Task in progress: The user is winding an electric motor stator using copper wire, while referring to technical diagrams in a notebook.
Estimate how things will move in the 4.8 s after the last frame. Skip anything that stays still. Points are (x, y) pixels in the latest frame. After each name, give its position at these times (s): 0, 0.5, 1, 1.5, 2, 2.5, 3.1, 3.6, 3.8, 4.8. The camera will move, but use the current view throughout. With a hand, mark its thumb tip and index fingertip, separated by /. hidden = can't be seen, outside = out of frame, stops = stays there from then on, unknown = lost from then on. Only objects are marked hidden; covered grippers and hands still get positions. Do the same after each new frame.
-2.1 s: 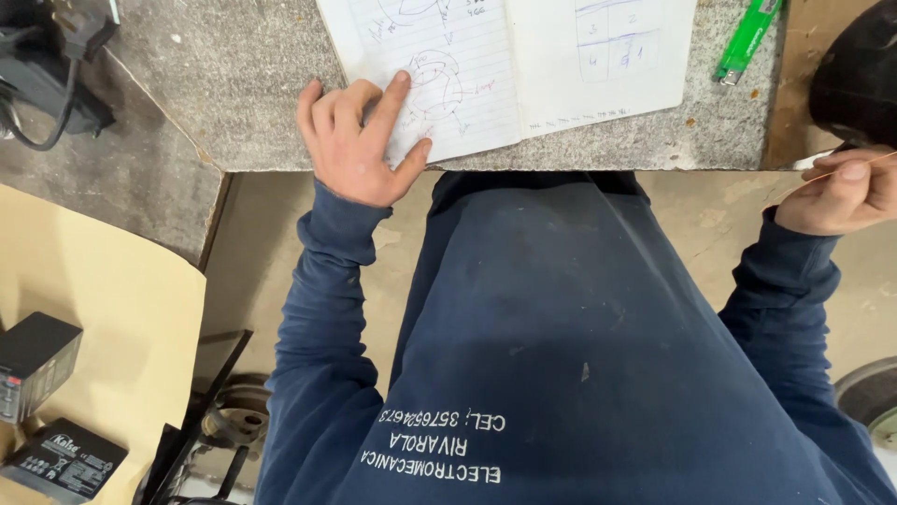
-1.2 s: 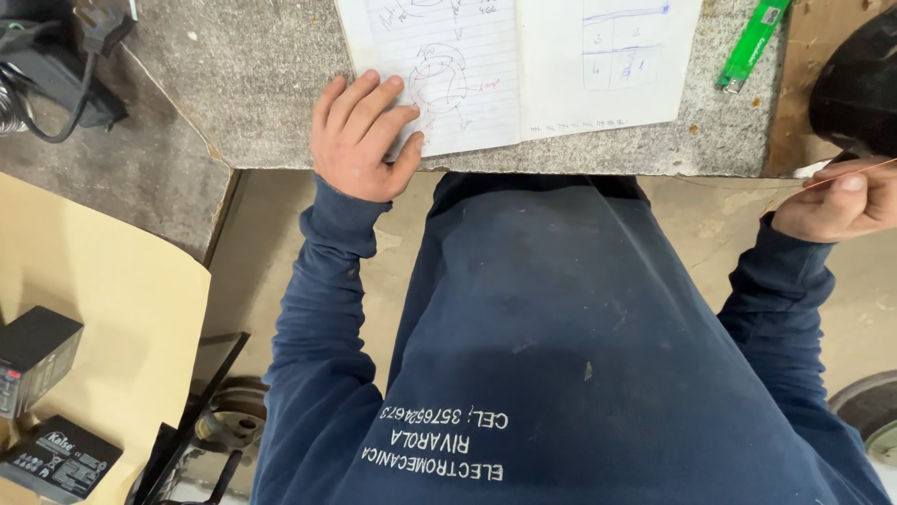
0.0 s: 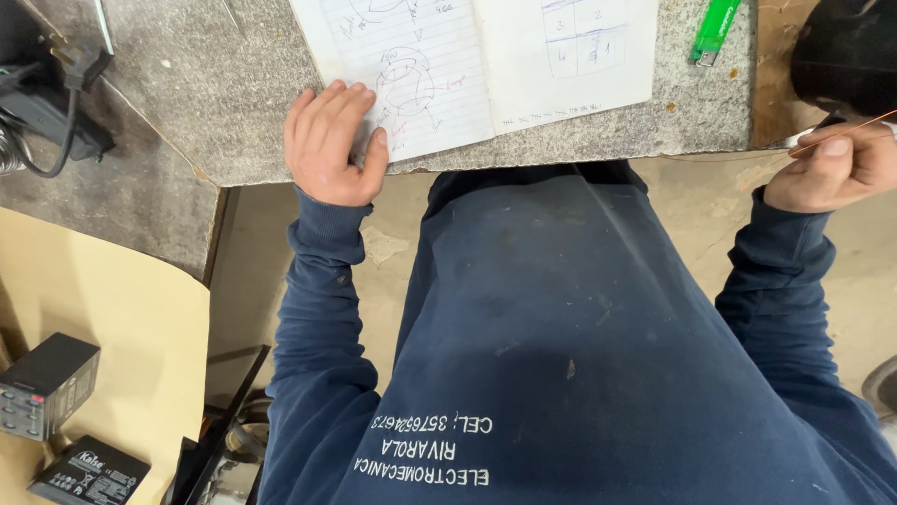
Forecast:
open notebook with diagrams: (479, 67) (471, 10) (457, 17) (427, 64) (451, 30) (403, 78) stops
copper wire lead: (827, 137) (815, 134) (834, 140) (843, 118) (829, 113) (750, 110) stops
left hand: (376, 131)/(368, 97) (375, 134)/(380, 113) (434, 176)/(417, 133) (492, 157)/(481, 102) (512, 136)/(513, 80) (510, 126)/(513, 90) (443, 140)/(440, 105) (427, 137)/(404, 95) (444, 137)/(424, 89) (473, 128)/(454, 79)
right hand: (843, 136)/(822, 137) (818, 148)/(796, 148) (835, 160)/(819, 155) (837, 134)/(818, 131) (824, 137)/(804, 128) outside (880, 151)/(841, 173) (887, 161)/(806, 162) (827, 179)/(774, 189) (819, 214)/(775, 218)

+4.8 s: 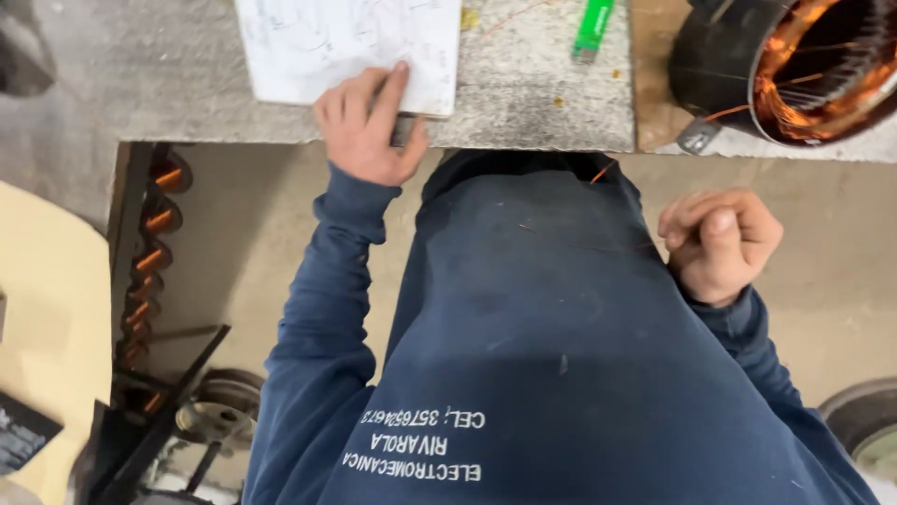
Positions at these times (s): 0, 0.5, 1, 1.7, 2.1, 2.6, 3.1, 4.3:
copper wire lead: (666, 245) (654, 237) (654, 237) (651, 230) (651, 232) (651, 229) (652, 230) (709, 264)
left hand: (417, 118)/(396, 65) (425, 119)/(397, 70) (426, 119)/(402, 71) (417, 121)/(399, 80) (414, 113)/(395, 74) (411, 110)/(395, 72) (412, 107)/(397, 70) (413, 114)/(393, 94)
right hand: (727, 220)/(692, 224) (720, 210)/(690, 217) (719, 210)/(688, 216) (708, 204)/(684, 211) (708, 205)/(683, 209) (706, 204)/(679, 211) (706, 203)/(682, 208) (776, 214)/(739, 243)

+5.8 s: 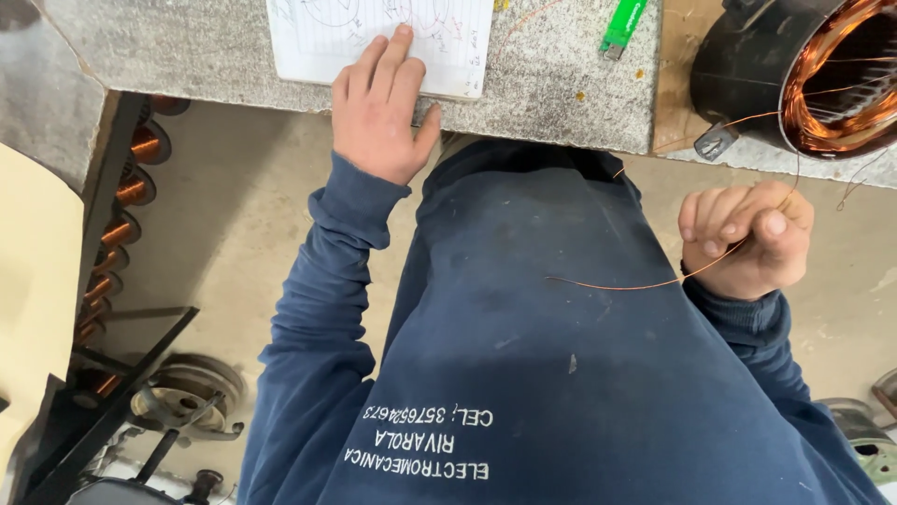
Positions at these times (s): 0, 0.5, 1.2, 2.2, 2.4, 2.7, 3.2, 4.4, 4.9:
copper wire lead: (712, 264) (716, 262) (716, 263) (721, 266) (721, 266) (722, 266) (719, 266) (752, 304) (783, 302)
right hand: (775, 219)/(733, 241) (776, 219)/(736, 239) (773, 221)/(733, 243) (782, 224)/(739, 247) (779, 223)/(741, 247) (783, 223)/(740, 247) (780, 223)/(738, 246) (812, 264)/(746, 279) (825, 266)/(770, 280)

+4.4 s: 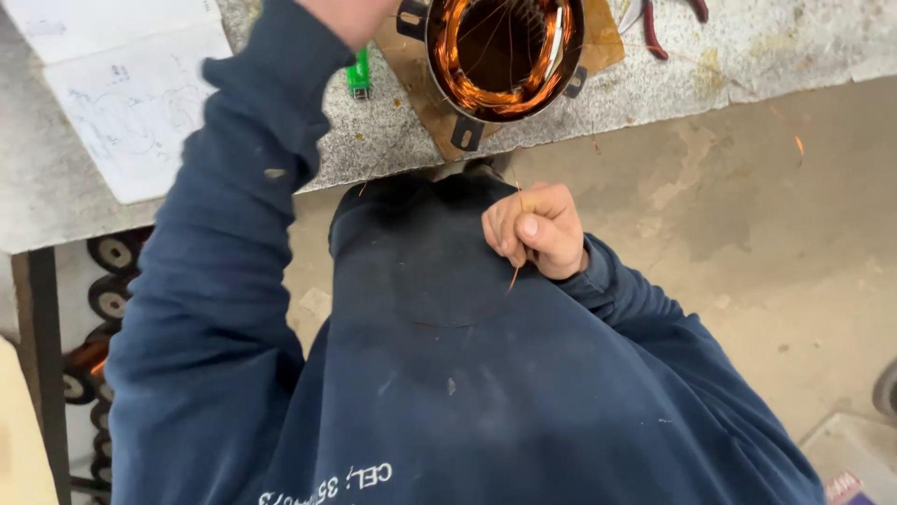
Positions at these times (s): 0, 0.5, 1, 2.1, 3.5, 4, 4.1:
copper wire lead: (516, 272) (540, 258) (545, 258) (399, 212) hidden (379, 4) (381, 8)
right hand: (530, 222)/(514, 250) (545, 217)/(534, 241) (555, 218)/(546, 240) (370, 247)/(390, 224) outside (306, 128)/(225, 83) (289, 119)/(229, 77)

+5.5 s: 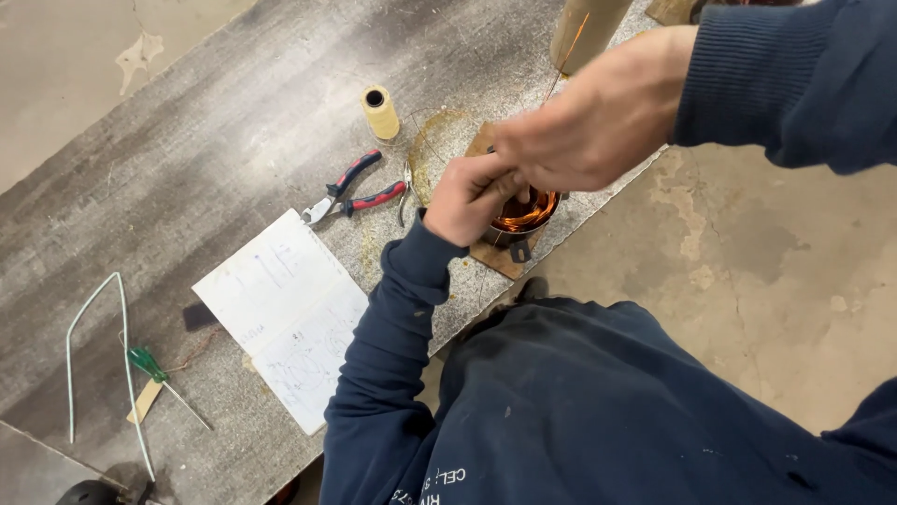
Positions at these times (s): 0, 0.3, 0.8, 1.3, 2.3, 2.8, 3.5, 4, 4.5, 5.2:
motor stator with copper windings: (521, 210) (521, 210) (521, 210) (521, 210) (483, 191) (456, 179) (466, 181) stops
copper wire lead: hidden hidden hidden hidden hidden hidden (419, 236) (503, 241) (512, 262) (523, 269)
copper wire lead: (540, 112) (537, 129) (544, 120) (547, 107) (449, 123) stops
left hand: (521, 176)/(529, 178) (531, 155)/(541, 137) (540, 143)/(545, 129) (535, 145)/(544, 115) (437, 228)/(436, 215) (445, 256)/(441, 244) (435, 227)/(443, 224) (492, 260)/(499, 228) (493, 273)/(507, 257) (505, 278)/(519, 259)
right hand: (549, 155)/(518, 131) (538, 145)/(551, 119) (573, 125)/(552, 100) (541, 95)/(567, 91) (548, 173)/(543, 189) (538, 170)/(544, 173) (527, 223)/(525, 217) (507, 265)/(494, 261) (512, 276)/(504, 271) (523, 280)/(532, 280)

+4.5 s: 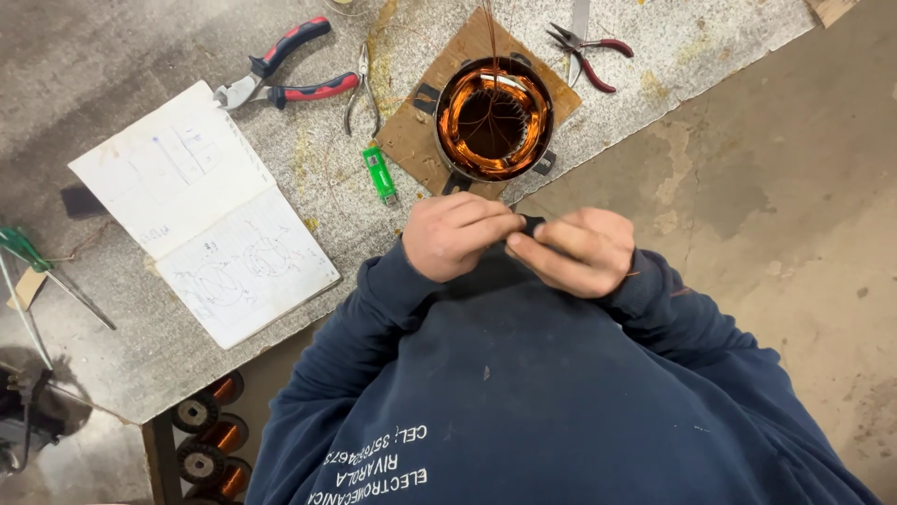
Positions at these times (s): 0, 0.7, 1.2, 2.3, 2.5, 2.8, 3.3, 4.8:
copper wire lead: (521, 227) (526, 235) (530, 233) (532, 233) (529, 236) (532, 242) (530, 243) (637, 280)
copper wire lead: (491, 31) (491, 31) hidden hidden hidden hidden hidden (588, 66)
left hand: (492, 230)/(517, 219) (506, 239)/(528, 222) (499, 230)/(525, 220) (507, 237)/(531, 220) (509, 237)/(531, 222) (509, 240)/(535, 224) (506, 242)/(535, 232) (540, 78)/(553, 62)
right hand: (518, 243)/(515, 241) (525, 245)/(534, 247) (566, 249)/(564, 235) (530, 256)/(551, 220) (533, 239)/(544, 225) (543, 244)/(539, 254) (536, 243)/(550, 239) (636, 12)/(641, 12)

